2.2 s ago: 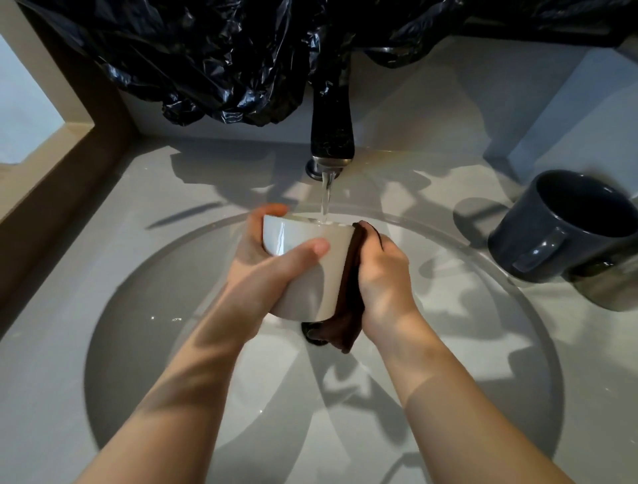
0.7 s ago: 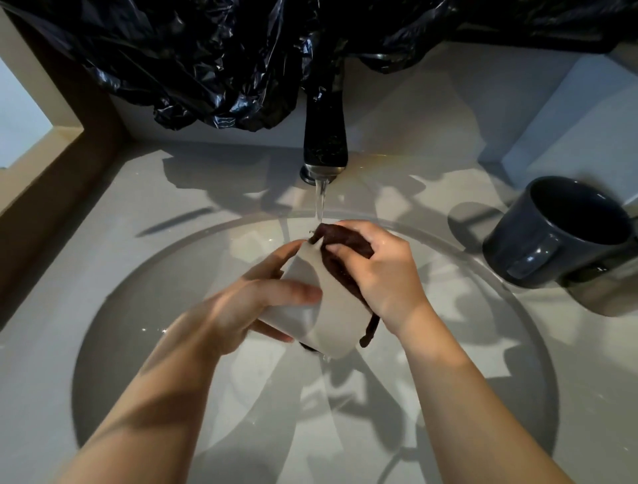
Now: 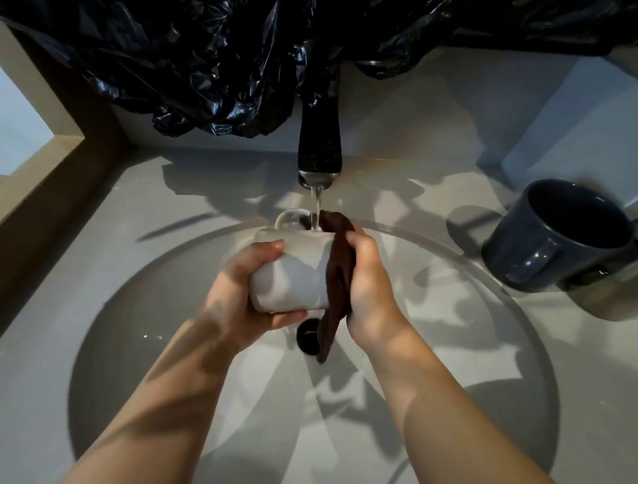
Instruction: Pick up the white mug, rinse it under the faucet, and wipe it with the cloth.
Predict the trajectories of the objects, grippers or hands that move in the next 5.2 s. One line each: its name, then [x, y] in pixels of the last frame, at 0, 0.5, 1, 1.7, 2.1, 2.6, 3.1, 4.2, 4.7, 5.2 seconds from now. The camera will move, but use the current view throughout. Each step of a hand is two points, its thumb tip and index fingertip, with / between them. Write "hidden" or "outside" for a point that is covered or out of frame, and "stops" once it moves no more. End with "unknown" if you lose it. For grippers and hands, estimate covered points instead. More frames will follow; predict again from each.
white mug: [294, 271] [307, 277] [311, 305] [298, 308] [317, 282] [286, 277] [283, 273] [278, 277] [292, 272] [294, 270]
dark brown cloth: [337, 279] [352, 281] [342, 291] [339, 277] [365, 291] [325, 287] [317, 280] [309, 282] [323, 292] [327, 291]
left hand: [292, 254]/[301, 255] [304, 271]/[310, 251] [320, 297]/[308, 234] [315, 256]/[327, 274] [309, 256]/[334, 261] [275, 238]/[292, 248] [260, 239]/[287, 254] [267, 242]/[291, 253] [283, 232]/[294, 236] [293, 230]/[290, 216]
right hand: [333, 227]/[311, 218] [348, 228]/[328, 222] [328, 240]/[319, 230] [329, 237]/[332, 272] [369, 223]/[359, 244] [331, 225]/[338, 226] [268, 308]/[280, 277] [265, 312]/[281, 269] [286, 295]/[285, 269] [303, 262]/[290, 261]

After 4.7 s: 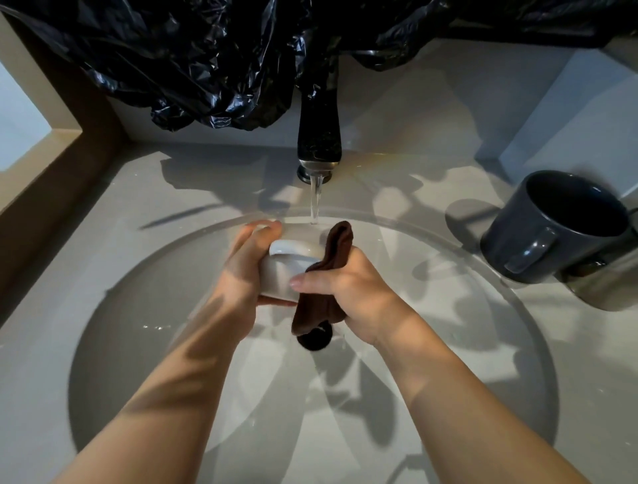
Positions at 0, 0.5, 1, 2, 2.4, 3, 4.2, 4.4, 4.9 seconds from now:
white mug: [292, 264] [294, 263] [292, 252] [303, 261] [311, 255] [310, 256] [309, 294] [313, 294] [311, 287]
dark brown cloth: [323, 284] [328, 282] [322, 282] [335, 290] [346, 275] [342, 282] [354, 262] [372, 270] [388, 290]
left hand: [283, 224]/[293, 230] [293, 223]/[290, 209] [304, 226]/[300, 215] [295, 212]/[305, 215] [290, 218]/[295, 209] [312, 229]/[314, 213] [289, 236]/[271, 267] [298, 254]/[284, 278] [287, 254]/[269, 288]
right hand: [287, 287]/[285, 262] [303, 254]/[290, 253] [304, 233]/[288, 242] [303, 256]/[301, 256] [338, 227]/[298, 227] [323, 229]/[307, 241] [329, 230]/[338, 239] [376, 221]/[378, 234] [383, 232]/[377, 247]

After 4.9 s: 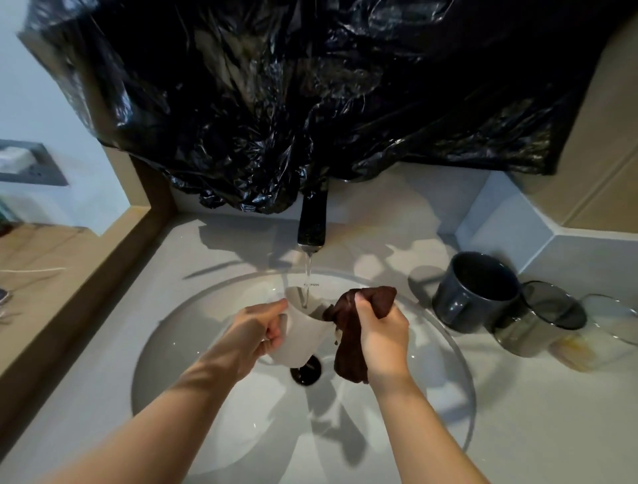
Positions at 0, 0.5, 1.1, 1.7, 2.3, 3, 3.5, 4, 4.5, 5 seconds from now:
white mug: [302, 327] [306, 298] [309, 314] [303, 328] [308, 324] [309, 316] [277, 334] [263, 324] [290, 349] [486, 369]
dark brown cloth: [354, 331] [382, 344] [382, 364] [368, 362] [366, 365] [365, 370] [373, 376] [370, 393] [383, 391] [540, 415]
left hand: [287, 303]/[272, 326] [290, 274]/[274, 297] [321, 279]/[314, 293] [289, 297]/[289, 296] [296, 287]/[296, 299] [312, 304]/[295, 325] [270, 332]/[264, 350] [207, 364]/[221, 361] [287, 309]/[263, 334] [432, 318]/[424, 346]
right hand: [351, 291]/[347, 301] [391, 304]/[382, 318] [391, 326]/[383, 334] [373, 324]/[367, 330] [368, 306]/[358, 326] [361, 328]/[358, 324] [368, 318]/[361, 330] [368, 329]/[355, 331] [392, 330]/[382, 329] [585, 345]/[576, 345]

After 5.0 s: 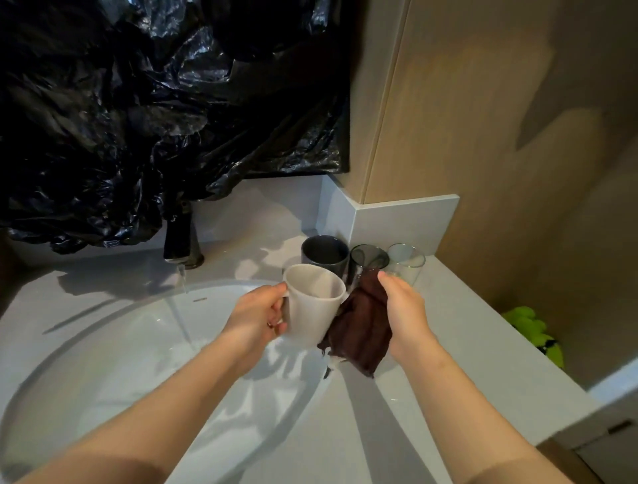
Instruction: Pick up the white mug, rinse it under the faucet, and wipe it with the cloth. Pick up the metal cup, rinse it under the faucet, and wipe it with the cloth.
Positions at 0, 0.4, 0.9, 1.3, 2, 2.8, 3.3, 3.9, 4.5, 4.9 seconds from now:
white mug: [312, 302] [349, 305] [357, 297] [357, 313] stops
dark brown cloth: [361, 324] [420, 328] [419, 329] [416, 318] [413, 314] [416, 312] [426, 281] [289, 297] [220, 329] [225, 313]
smoky gray metallic cup: [367, 261] [367, 261] [367, 261] [367, 261] [367, 261] [379, 266] [384, 235] [230, 276] [185, 323] [192, 320]
left hand: [284, 286]/[276, 304] [329, 296]/[330, 313] [344, 297]/[350, 319] [384, 251]/[369, 242] [385, 273]/[367, 245] [395, 275]/[368, 246] [406, 236]/[373, 202] [239, 262]/[201, 226] [195, 304]/[170, 296] [180, 300]/[202, 298]
right hand: [374, 272]/[368, 273] [439, 277]/[430, 283] [433, 278]/[423, 283] [426, 269]/[419, 272] [420, 267]/[413, 268] [426, 264]/[416, 267] [442, 232]/[434, 232] [288, 236]/[281, 240] [222, 288]/[215, 295] [226, 278]/[220, 284]

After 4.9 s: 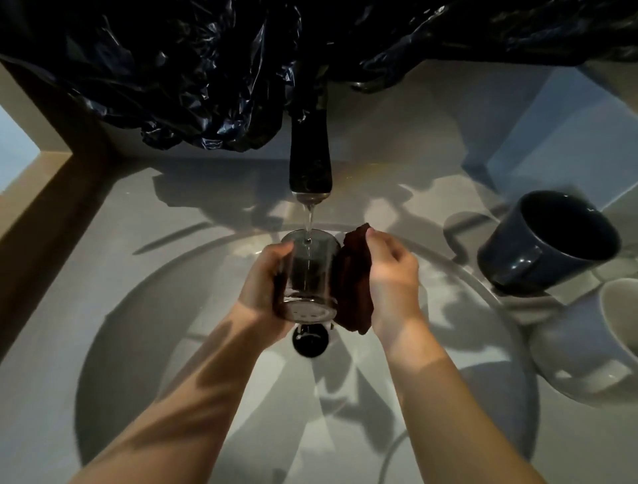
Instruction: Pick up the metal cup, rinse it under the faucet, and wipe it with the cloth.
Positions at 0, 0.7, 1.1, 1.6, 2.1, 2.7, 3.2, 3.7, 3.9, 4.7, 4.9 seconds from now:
dark brown cloth: [354, 279] [375, 280] [371, 278] [370, 281] [332, 267] [328, 282] [300, 291] [326, 267] [300, 273] [316, 284] [297, 273]
smoky gray metallic cup: [307, 276] [302, 276] [310, 274] [301, 276] [301, 281] [309, 283] [283, 282] [309, 278] [287, 282] [299, 274] [290, 279]
left hand: [296, 247]/[324, 249] [299, 240]/[330, 265] [304, 234]/[336, 263] [333, 294]/[310, 248] [302, 245]/[322, 263] [298, 238]/[308, 254] [283, 232]/[293, 248] [300, 236]/[303, 246] [294, 233]/[297, 246] [301, 229]/[300, 247] [296, 232]/[300, 251]
right hand: [362, 227]/[354, 236] [390, 223]/[379, 231] [391, 222]/[386, 236] [392, 224]/[385, 239] [331, 229]/[330, 240] [312, 234]/[305, 219] [288, 268]/[282, 238] [328, 228]/[324, 212] [289, 260]/[296, 226] [314, 226]/[309, 211] [298, 253]/[301, 219]

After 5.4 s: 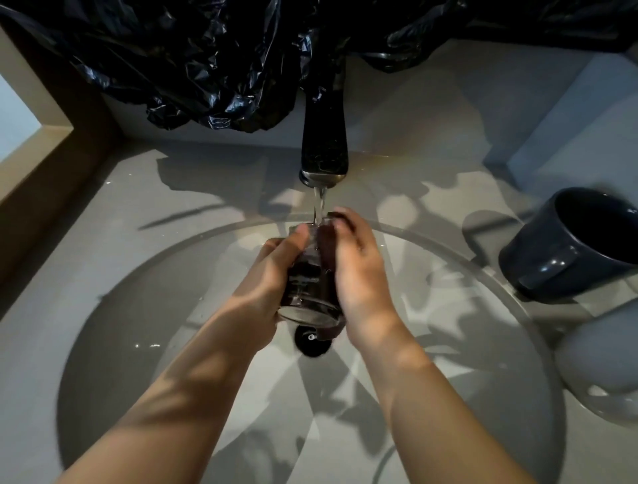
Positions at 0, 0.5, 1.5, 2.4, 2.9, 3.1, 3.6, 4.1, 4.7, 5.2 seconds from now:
dark brown cloth: [332, 264] [325, 271] [295, 278] [323, 278] [298, 278] [324, 274] [306, 277] [295, 277] [311, 280] [289, 276]
smoky gray metallic cup: [311, 276] [302, 269] [282, 265] [298, 272] [291, 261] [301, 266] [296, 264] [285, 262] [294, 268] [276, 269]
left hand: [307, 222]/[316, 243] [292, 220]/[325, 244] [288, 223]/[319, 236] [300, 224]/[329, 242] [293, 214]/[333, 236] [291, 215]/[327, 230] [291, 212]/[334, 237] [288, 216]/[320, 228] [296, 212]/[324, 232] [286, 212]/[316, 232]
right hand: [330, 220]/[325, 207] [317, 214]/[318, 189] [277, 257]/[282, 214] [319, 237]/[315, 201] [291, 247]/[301, 206] [317, 223]/[319, 195] [307, 239]/[312, 200] [288, 241]/[300, 200] [312, 237]/[323, 202] [286, 253]/[296, 212]

